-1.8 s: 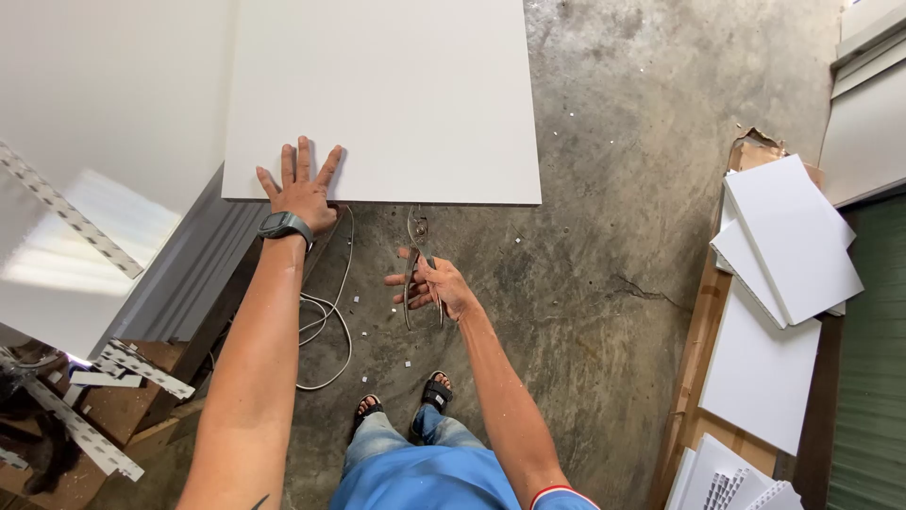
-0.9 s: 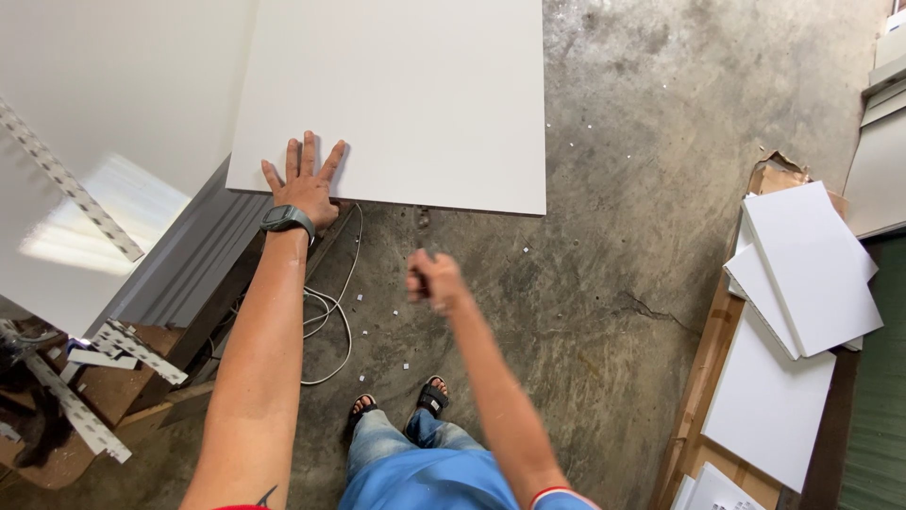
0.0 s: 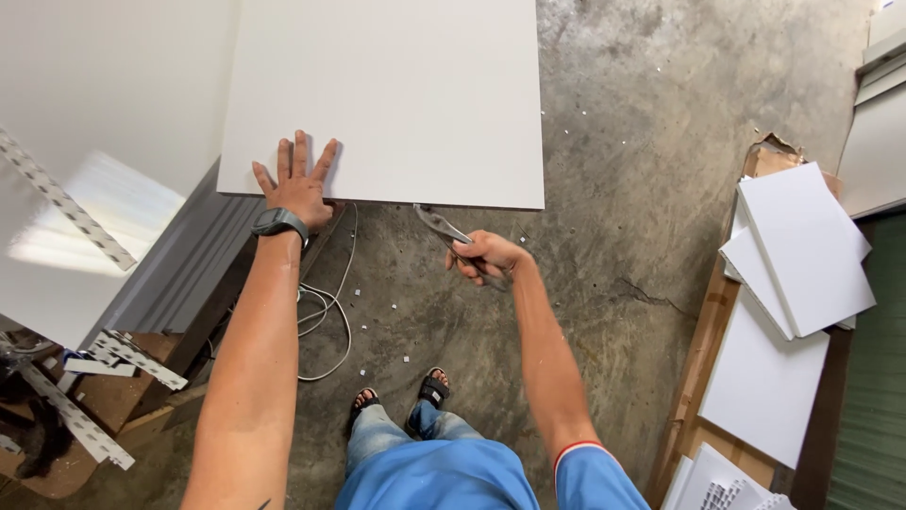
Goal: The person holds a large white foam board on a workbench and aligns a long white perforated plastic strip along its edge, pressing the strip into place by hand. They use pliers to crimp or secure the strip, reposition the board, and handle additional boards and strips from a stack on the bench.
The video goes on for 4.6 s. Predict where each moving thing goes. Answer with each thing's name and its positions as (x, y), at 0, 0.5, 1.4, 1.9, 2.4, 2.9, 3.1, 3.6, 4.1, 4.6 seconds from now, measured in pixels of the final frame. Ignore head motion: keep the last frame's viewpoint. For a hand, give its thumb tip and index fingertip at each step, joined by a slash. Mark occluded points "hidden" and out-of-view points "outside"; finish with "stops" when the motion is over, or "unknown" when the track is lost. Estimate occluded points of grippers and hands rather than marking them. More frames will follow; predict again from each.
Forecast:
metal slip-joint pliers: (459, 238) (443, 268) (415, 249) (450, 243) (383, 234) (430, 251) (471, 233) (427, 299) (447, 254) (411, 240)
left hand: (330, 211)/(335, 142) (334, 212)/(334, 142) (323, 206)/(333, 138) (328, 205)/(331, 137) (315, 204)/(329, 132) (315, 197)/(326, 130) (316, 199)/(327, 131) (332, 202)/(329, 133) (331, 201)/(328, 134) (322, 201)/(326, 132)
right hand: (457, 242)/(454, 263) (444, 272)/(425, 273) (400, 243)/(391, 258) (445, 242)/(443, 265) (382, 221)/(363, 230) (425, 247)/(415, 268) (460, 233)/(459, 256) (417, 308)/(414, 319) (446, 248)/(426, 248) (410, 230)/(395, 240)

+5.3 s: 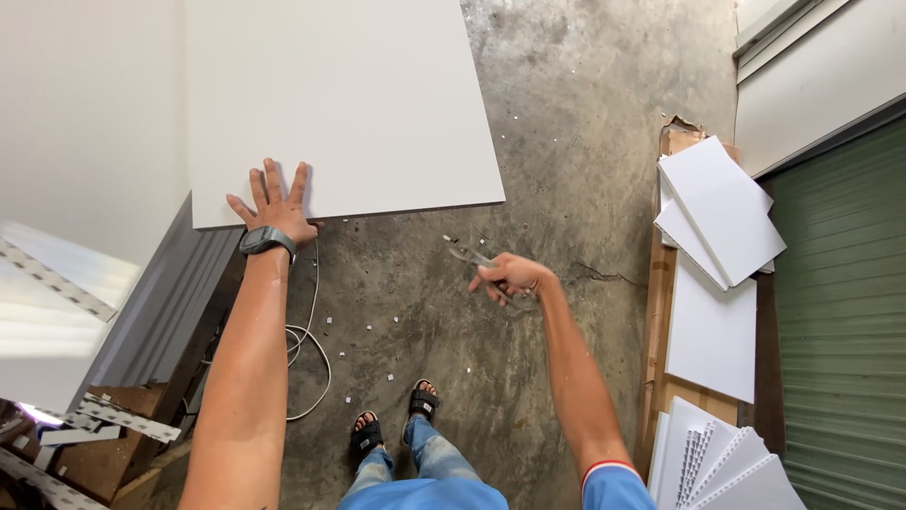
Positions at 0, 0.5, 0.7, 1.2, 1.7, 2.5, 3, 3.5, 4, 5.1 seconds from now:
metal slip-joint pliers: (484, 264) (445, 254) (449, 260) (443, 250) (398, 239) (481, 267) (468, 249) (402, 237) (511, 253) (463, 251)
left hand: (318, 225)/(301, 159) (334, 226)/(314, 158) (337, 226)/(312, 159) (334, 228)/(310, 162) (327, 231)/(312, 162) (323, 233)/(314, 162) (322, 231)/(312, 160) (318, 232)/(307, 164) (330, 227)/(310, 158) (356, 228)/(341, 160)
right hand: (478, 268)/(473, 285) (450, 249)/(429, 251) (452, 253)/(431, 254) (438, 248)/(424, 259) (390, 225)/(379, 241) (481, 271)/(463, 274) (469, 243)/(451, 254) (405, 220)/(390, 231) (508, 257)/(501, 275) (457, 246)/(445, 256)

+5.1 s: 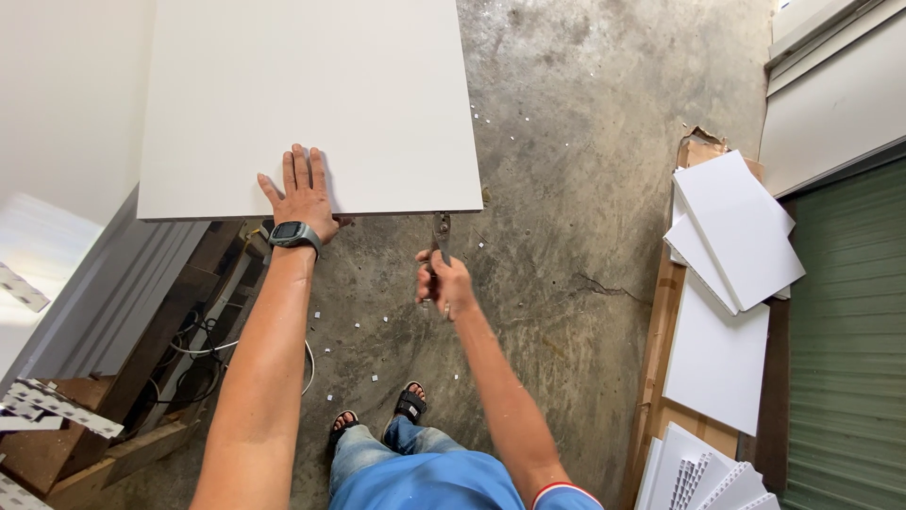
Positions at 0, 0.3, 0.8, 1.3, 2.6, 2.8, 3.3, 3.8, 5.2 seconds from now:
metal slip-joint pliers: (439, 256) (391, 236) (503, 255) (469, 260) (484, 294) (482, 272) (482, 256) (476, 259) (461, 292)
right hand: (433, 251)/(419, 260) (394, 215)/(375, 230) (497, 262)/(486, 284) (467, 258)/(446, 252) (477, 298)/(461, 294) (480, 268)/(457, 268) (478, 246)/(457, 263) (475, 250)/(455, 267) (451, 296)/(443, 309)

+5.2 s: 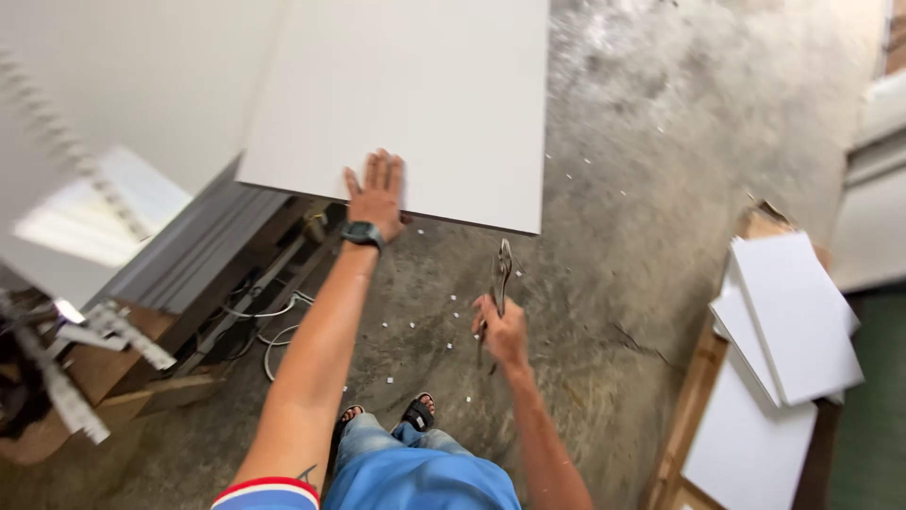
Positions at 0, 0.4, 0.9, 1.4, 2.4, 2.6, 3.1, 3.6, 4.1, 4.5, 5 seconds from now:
metal slip-joint pliers: (500, 293) (292, 219) (133, 160) (121, 142) stops
long white notched plastic strip: (74, 153) (74, 153) (126, 162) (161, 210) (339, 292) (346, 284) (382, 251) (393, 233) (398, 230) stops
left hand: (392, 217)/(396, 153) (287, 315)/(277, 294) (151, 238)/(103, 242) (113, 314)/(124, 315) (272, 245)/(260, 231) (247, 230)/(186, 215) (256, 216)/(240, 199) (265, 206)/(236, 199) (261, 205)/(241, 202) (264, 204)/(242, 201) (274, 205)/(240, 197)
right hand: (488, 297)/(478, 308) (300, 233)/(304, 225) (142, 185)/(178, 163) (119, 200)/(156, 184) (398, 357)/(396, 321) (464, 340)/(461, 322) (514, 271)/(514, 261) (515, 251)/(523, 248) (512, 245)/(520, 244) stops

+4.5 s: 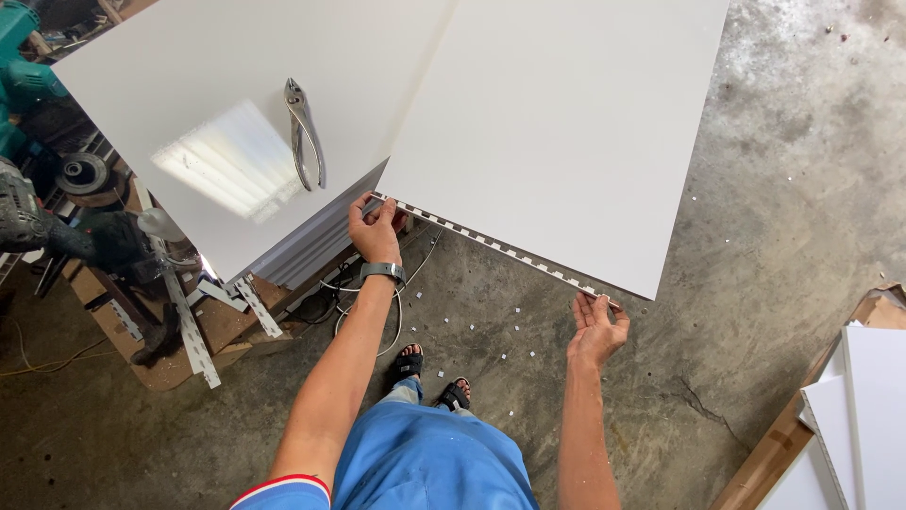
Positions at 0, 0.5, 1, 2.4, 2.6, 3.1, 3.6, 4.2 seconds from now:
long white notched plastic strip: (493, 245) (493, 244) (492, 241) (483, 245) (483, 246) (478, 242) (467, 241) (461, 255)
left hand: (390, 201)/(373, 193) (398, 204)/(372, 190) (397, 201)/(369, 186) (452, 233)/(389, 182) (448, 231)/(386, 180) (389, 198)/(366, 186) (374, 208)/(352, 197) (378, 211)/(359, 196)
right hand: (602, 298)/(608, 301) (602, 299)/(608, 299) (602, 294)/(612, 296) (528, 265)/(562, 252) (526, 267)/(560, 252) (529, 267)/(561, 250) (541, 275)/(557, 246) (584, 313)/(599, 305)

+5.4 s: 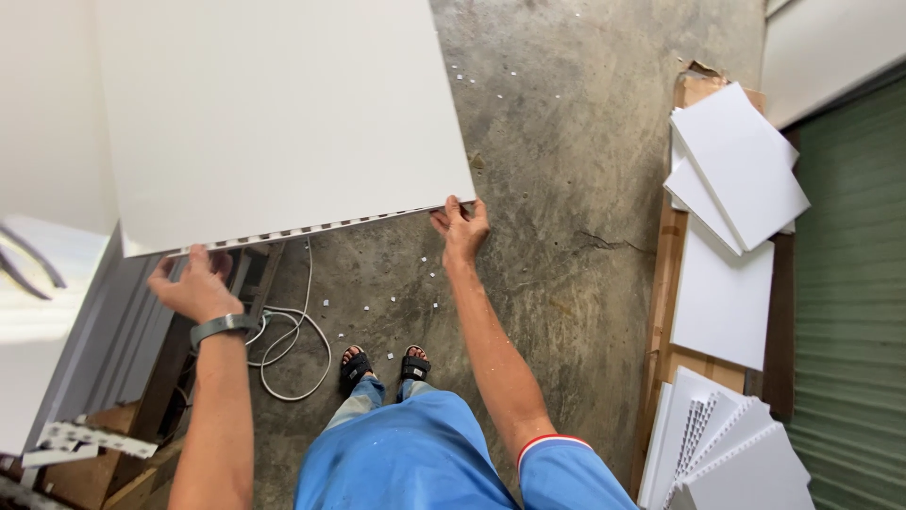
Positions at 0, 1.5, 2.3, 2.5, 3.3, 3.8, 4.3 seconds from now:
left hand: (195, 249)/(171, 254) (242, 248)/(164, 258) (298, 246)/(287, 245) (291, 243)/(282, 241) (227, 250)/(212, 250) (204, 258)/(196, 254) (203, 259)/(198, 255)

